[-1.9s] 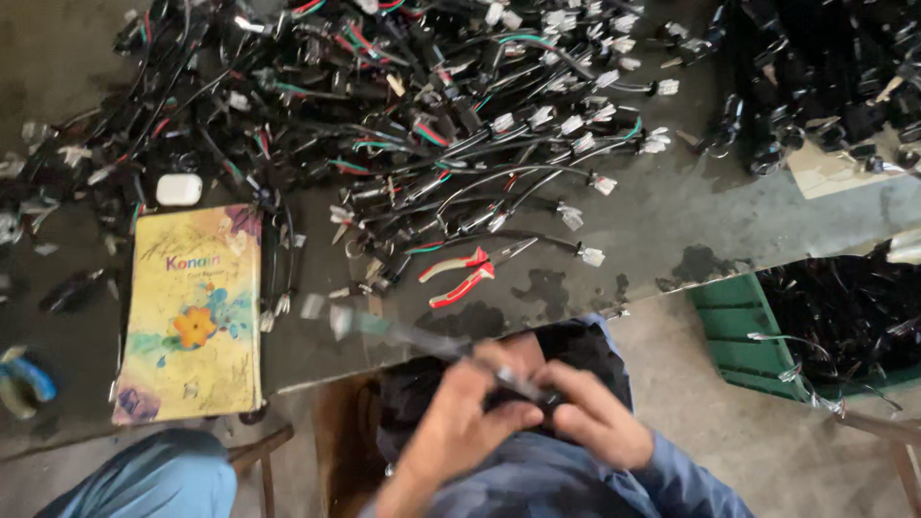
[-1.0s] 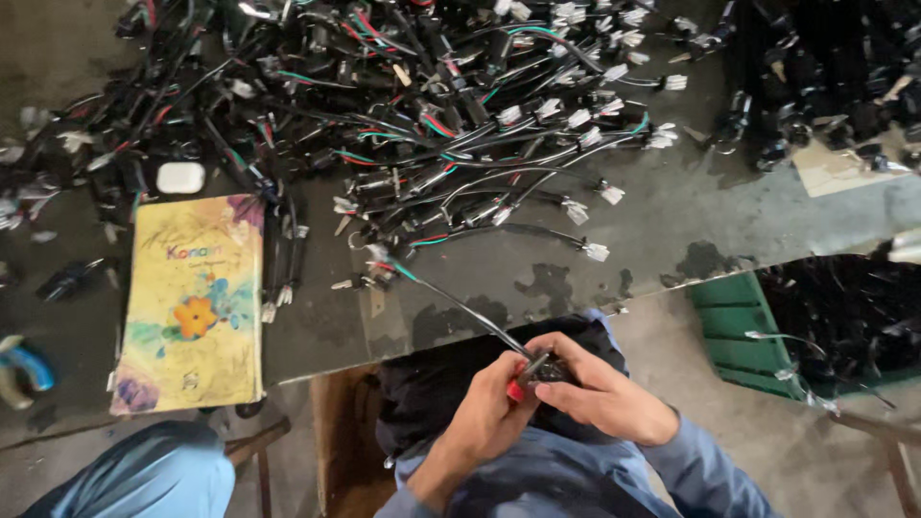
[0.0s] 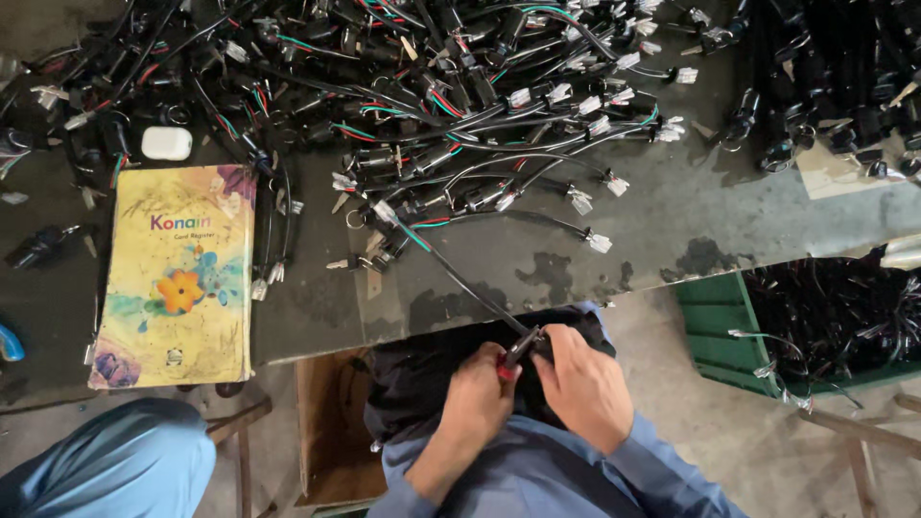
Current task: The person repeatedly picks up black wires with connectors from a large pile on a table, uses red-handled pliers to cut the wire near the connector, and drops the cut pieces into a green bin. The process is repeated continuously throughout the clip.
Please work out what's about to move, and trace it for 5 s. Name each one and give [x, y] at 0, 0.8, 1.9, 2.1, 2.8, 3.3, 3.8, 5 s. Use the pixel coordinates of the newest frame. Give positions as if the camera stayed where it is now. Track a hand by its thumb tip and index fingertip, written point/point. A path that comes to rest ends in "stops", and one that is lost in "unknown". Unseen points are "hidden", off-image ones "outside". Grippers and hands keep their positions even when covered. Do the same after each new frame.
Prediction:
red-handled pliers: [511, 366] [469, 320] [465, 270] stops
black wired switch with connector: [482, 216] [482, 216] [551, 355] [507, 325] [424, 326] [439, 318] [468, 305] [517, 277]
left hand: [520, 374]/[506, 361] [481, 332]/[463, 311] [528, 379]/[521, 376] [487, 353]/[500, 372] [411, 335]/[443, 346] [481, 351]/[467, 325] [499, 371]/[476, 329] [475, 296]/[454, 267]
right hand: [537, 360]/[545, 332] [705, 242]/[770, 215] [595, 291]/[574, 306] [534, 358]/[519, 341] [492, 380]/[480, 377] [494, 369]/[492, 337] [503, 373]/[502, 343] [538, 341]/[541, 309]

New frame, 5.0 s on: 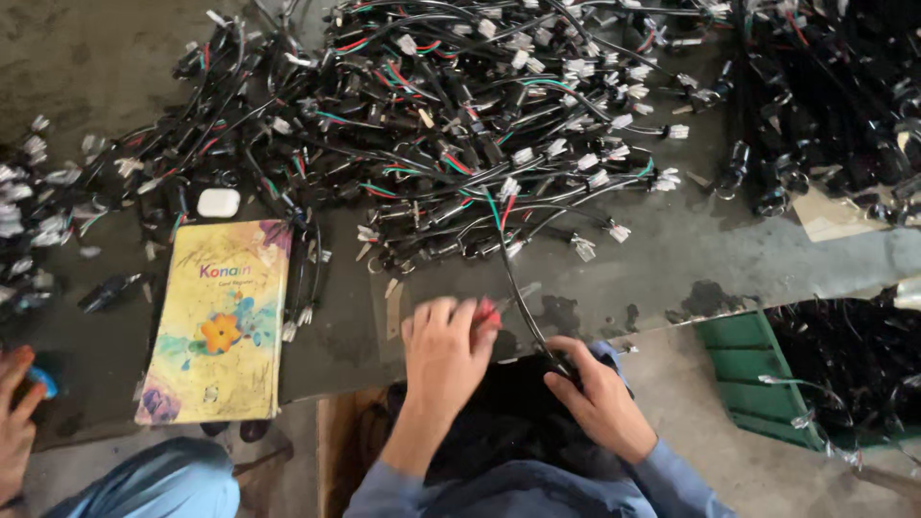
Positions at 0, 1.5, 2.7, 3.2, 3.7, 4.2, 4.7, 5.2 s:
red-handled pliers: [486, 312] [515, 422] [454, 334] [431, 302] [431, 302] [431, 302] [431, 302] [464, 305]
black wired switch with connector: [528, 317] [473, 356] hidden hidden hidden hidden hidden hidden
left hand: [491, 336]/[470, 310] [528, 430]/[515, 415] [473, 367]/[445, 323] [422, 375]/[383, 316] [430, 384]/[386, 316] [412, 355]/[362, 315] [447, 350]/[403, 303] [473, 333]/[446, 290]
right hand: [553, 380]/[555, 349] [541, 403]/[538, 363] [721, 283]/[777, 260] [676, 330]/[672, 273] [675, 337]/[667, 283] [674, 333]/[664, 278] [643, 333]/[666, 279] [574, 412]/[573, 369]

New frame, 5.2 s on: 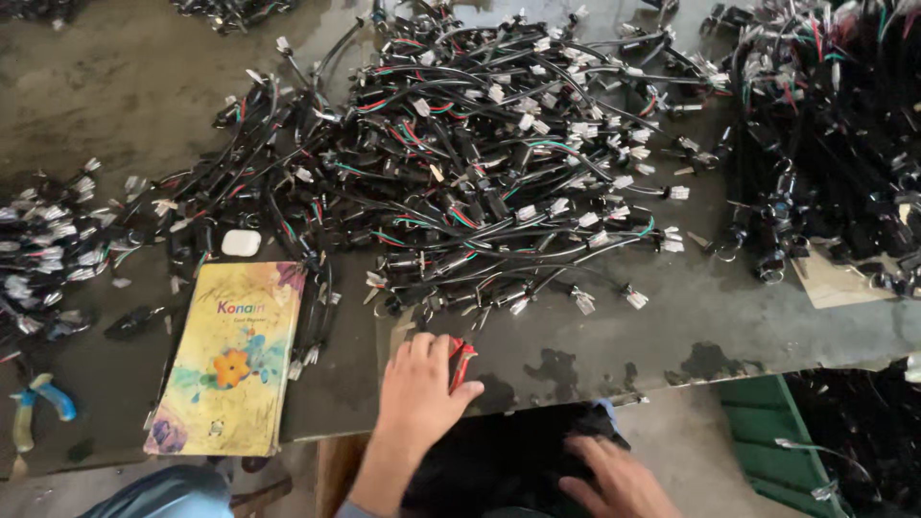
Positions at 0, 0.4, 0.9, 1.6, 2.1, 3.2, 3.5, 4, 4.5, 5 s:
red-handled pliers: [460, 360] [496, 376] [473, 355] stops
black wired switch with connector: [540, 270] [540, 270] [506, 292] [547, 440] [521, 407] [441, 398] [447, 404] [425, 434] [445, 414] [453, 425]
left hand: [469, 388]/[446, 344] [491, 396]/[477, 354] [486, 367]/[463, 330] [518, 455]/[529, 456] [490, 439]/[506, 452] [489, 447]/[481, 419] [491, 452]/[478, 425] [500, 456]/[496, 431] [498, 471]/[502, 439] [495, 480]/[504, 457]
right hand: [568, 481]/[571, 434] [580, 474]/[583, 429] [513, 474]/[510, 421] [556, 432]/[535, 422] [553, 444]/[552, 421] [505, 469]/[505, 433] [503, 471]/[503, 433] [507, 471]/[513, 448] [505, 468]/[512, 453] [506, 474]/[499, 475]

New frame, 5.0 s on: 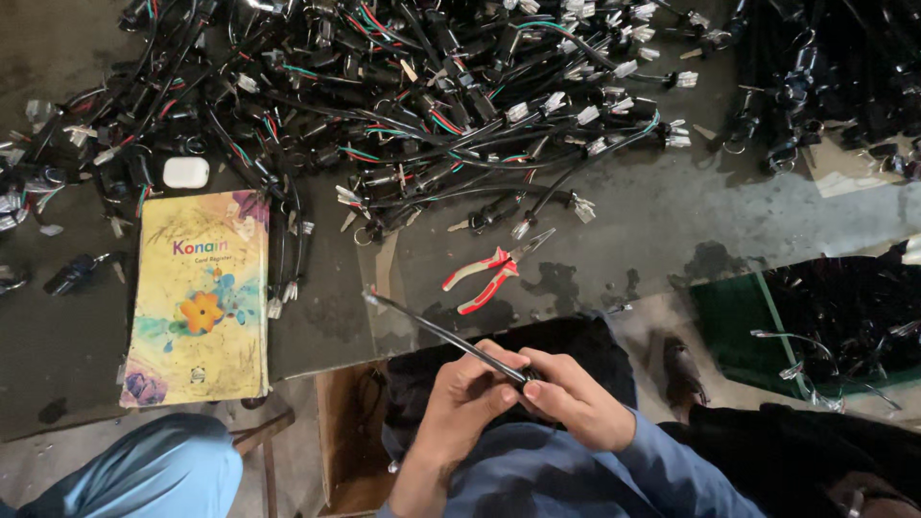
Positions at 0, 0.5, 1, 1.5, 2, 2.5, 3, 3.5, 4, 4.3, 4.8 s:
red-handled pliers: [501, 266] [501, 266] [501, 266] [493, 319] [534, 369] [513, 381] [508, 384] [512, 398] [506, 387] [508, 388] [463, 346]
black wired switch with connector: [463, 345] [467, 340] [441, 326] [549, 277] [506, 299] [483, 305] [471, 303] [487, 326] [481, 300] [484, 301] [590, 273]
left hand: [515, 393]/[521, 370] [427, 317]/[449, 312] [435, 331]/[473, 340] [507, 334]/[499, 316] [552, 380]/[538, 360] [516, 392]/[501, 377] [515, 402]/[499, 386] [527, 392]/[516, 371] [521, 398]/[504, 375] [518, 396]/[500, 370] [479, 343]/[462, 327]
right hand: [526, 386]/[516, 387] [512, 404]/[507, 387] [514, 396]/[518, 360] [566, 347]/[563, 320] [558, 366]/[545, 339] [540, 368]/[535, 338] [538, 365]/[539, 327] [546, 386]/[552, 372] [535, 370]/[541, 335] [539, 372]/[540, 342] [571, 343]/[561, 336]

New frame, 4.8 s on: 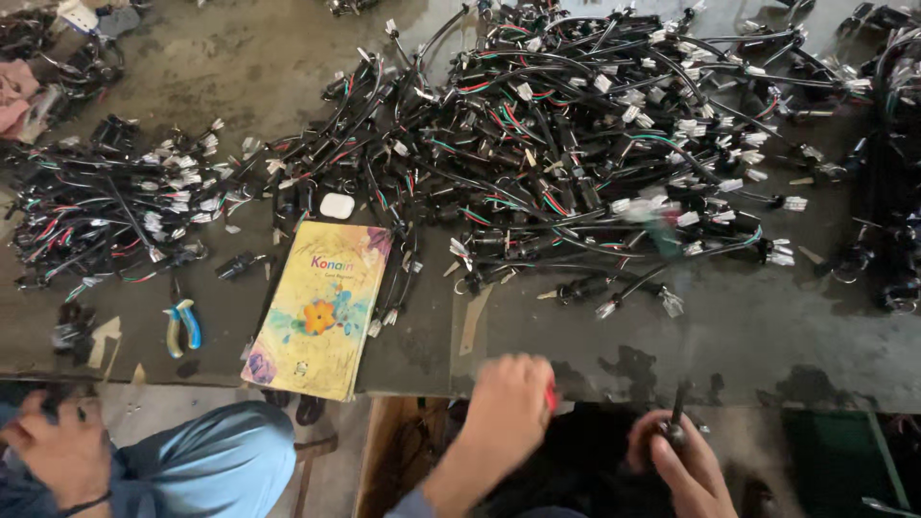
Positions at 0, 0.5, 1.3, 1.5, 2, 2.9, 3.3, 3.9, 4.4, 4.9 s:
red-handled pliers: [550, 396] [541, 410] [574, 445] [569, 380] [599, 322] stops
black wired switch with connector: [682, 374] [654, 385] [664, 377] hidden hidden hidden hidden hidden hidden hidden
black wired switch with connector: hidden hidden hidden hidden hidden [624, 332] [601, 361] [562, 379] [567, 405] [657, 448]
left hand: [557, 409]/[544, 388] [545, 431]/[539, 408] [582, 463]/[567, 440] [566, 399]/[551, 381] [554, 291]/[557, 266] [593, 356]/[594, 347] [568, 377]/[567, 346] [570, 383]/[596, 380] [576, 435]/[594, 459] [613, 473]/[618, 489]
right hand: [650, 440]/[640, 432] [639, 455]/[645, 439] [637, 464]/[635, 436] [715, 422]/[722, 394] [618, 503]/[620, 476] [652, 429]/[692, 386] [594, 460]/[595, 430] [586, 475]/[599, 448] [603, 476]/[598, 470] [707, 432]/[667, 410]

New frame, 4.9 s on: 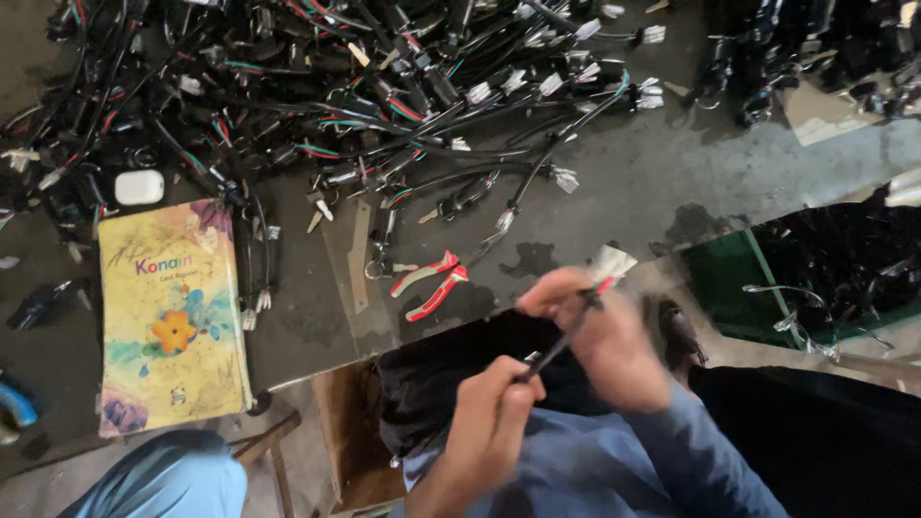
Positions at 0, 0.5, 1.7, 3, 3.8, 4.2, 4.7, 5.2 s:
red-handled pliers: [446, 275] [446, 275] [440, 279] [477, 365] [474, 368] [490, 365] [367, 300] [367, 300]
black wired switch with connector: [554, 350] [551, 341] [475, 275] [458, 292] [463, 292] [465, 286] [464, 340] [407, 354]
left hand: [520, 389]/[529, 397] [518, 370]/[519, 367] [469, 316]/[425, 268] [447, 371]/[443, 361] [443, 379]/[441, 369] [463, 377]/[448, 369] [446, 339]/[439, 306] [415, 348]/[449, 358]
right hand: [594, 324]/[555, 308] [588, 283]/[562, 296] [508, 361]/[523, 334] [509, 374]/[512, 341] [508, 361]/[519, 332] [516, 353]/[522, 328] [533, 399]/[528, 377] [494, 402]/[492, 383]

